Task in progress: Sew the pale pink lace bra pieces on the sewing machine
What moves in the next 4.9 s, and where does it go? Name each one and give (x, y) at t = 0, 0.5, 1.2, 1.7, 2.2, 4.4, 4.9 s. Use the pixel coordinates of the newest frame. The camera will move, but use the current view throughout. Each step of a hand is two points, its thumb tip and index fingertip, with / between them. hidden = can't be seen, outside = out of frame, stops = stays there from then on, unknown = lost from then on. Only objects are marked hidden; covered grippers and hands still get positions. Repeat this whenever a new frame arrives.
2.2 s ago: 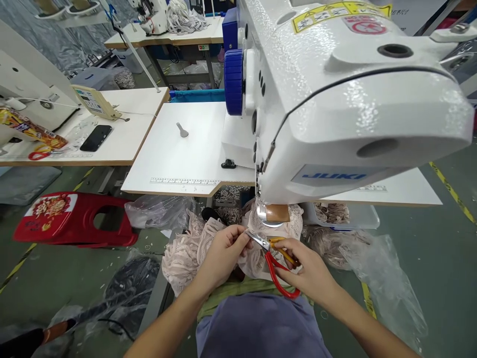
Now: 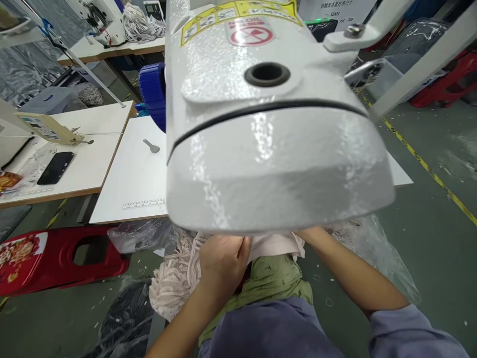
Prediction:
pale pink lace bra: (267, 247) (269, 248) (257, 244) (259, 243) (246, 251) hidden hidden
pale pink bra strap: hidden hidden hidden hidden hidden (366, 157) (341, 201)
left hand: (246, 233)/(248, 227) (246, 235)/(248, 226) (230, 236)/(237, 230) (234, 236)/(242, 230) (232, 236)/(242, 230) unknown

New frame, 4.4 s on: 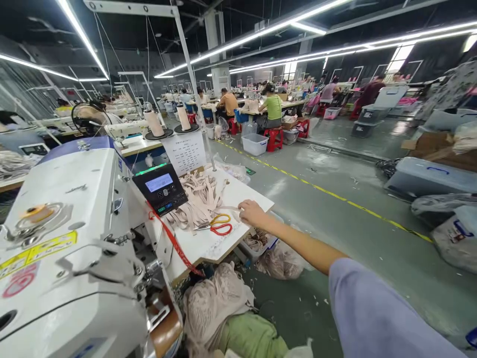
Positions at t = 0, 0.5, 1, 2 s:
pale pink bra strap: (234, 212) (231, 251) (225, 320) outside

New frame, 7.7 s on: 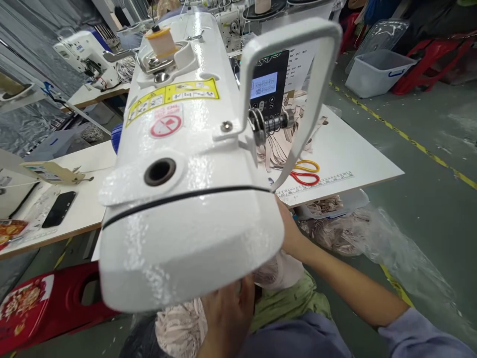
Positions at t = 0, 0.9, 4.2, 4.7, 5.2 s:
pale pink lace bra: (273, 272) (247, 271) (244, 301) (221, 289) (226, 282)
pale pink bra strap: hidden hidden hidden (238, 287) (247, 278)
left hand: (244, 269)/(237, 250) (224, 257)/(235, 268) unknown
right hand: (249, 211)/(244, 206) (267, 265)/(257, 240) (257, 334)/(250, 304) (258, 290)/(259, 286) (248, 279)/(251, 282)

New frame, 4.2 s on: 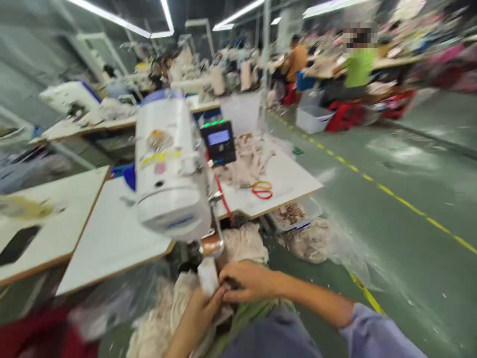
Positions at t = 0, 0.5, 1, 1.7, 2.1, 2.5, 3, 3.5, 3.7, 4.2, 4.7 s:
pale pink lace bra: (210, 288) (191, 281) (196, 279) (201, 277) (202, 277) (202, 277) (201, 276) (205, 277) (205, 277) (205, 279) (202, 275)
pale pink bra strap: hidden (204, 276) (213, 272) (219, 275) (221, 278) (222, 276) (225, 271) (229, 274) (229, 276) (230, 276) (228, 270)
right hand: (218, 309)/(215, 292) (220, 276)/(223, 277) (213, 271)/(217, 276) (221, 278)/(219, 281) (224, 284)/(221, 287) (220, 280)/(221, 284) (227, 272)/(227, 269) (228, 276)/(229, 276) (226, 279)/(224, 277) (223, 285)/(222, 286) (220, 276)/(223, 281)

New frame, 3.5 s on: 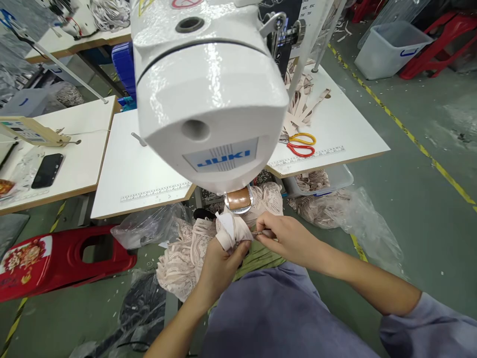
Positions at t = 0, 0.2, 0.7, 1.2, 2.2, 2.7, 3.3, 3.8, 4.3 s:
pale pink lace bra: (233, 231) (233, 230) (233, 233) (230, 228) (220, 212) (220, 210) (220, 211) (220, 215) (222, 208)
pale pink bra strap: (261, 233) (261, 235) (263, 235) (261, 229) (247, 196) (246, 197) (259, 195) hidden hidden
left hand: (249, 239)/(251, 243) (250, 239)/(247, 250) (249, 242)/(248, 246) (252, 229)/(246, 242) (239, 233)/(238, 208) (238, 228)/(243, 207) (238, 224)/(243, 201) (240, 228)/(243, 203) (229, 224)/(241, 206)
right hand: (259, 234)/(261, 235) (257, 237)/(255, 235) (255, 243)/(253, 243) (252, 234)/(253, 238) (247, 203)/(254, 201) (247, 202)/(255, 203) (244, 197)/(241, 201) (254, 202)/(243, 204) (249, 204)/(243, 203)

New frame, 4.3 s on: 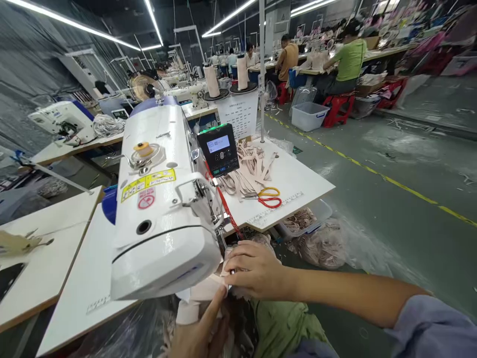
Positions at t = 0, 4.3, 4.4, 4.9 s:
pale pink lace bra: (204, 295) (221, 314) (233, 337) (229, 332)
left hand: (216, 313)/(224, 286) (239, 345)/(246, 336) (235, 322)/(242, 344) (232, 322)/(238, 345)
right hand: (231, 281)/(225, 282) (244, 343)/(257, 355) (242, 324)/(250, 338) (236, 327)/(232, 312)

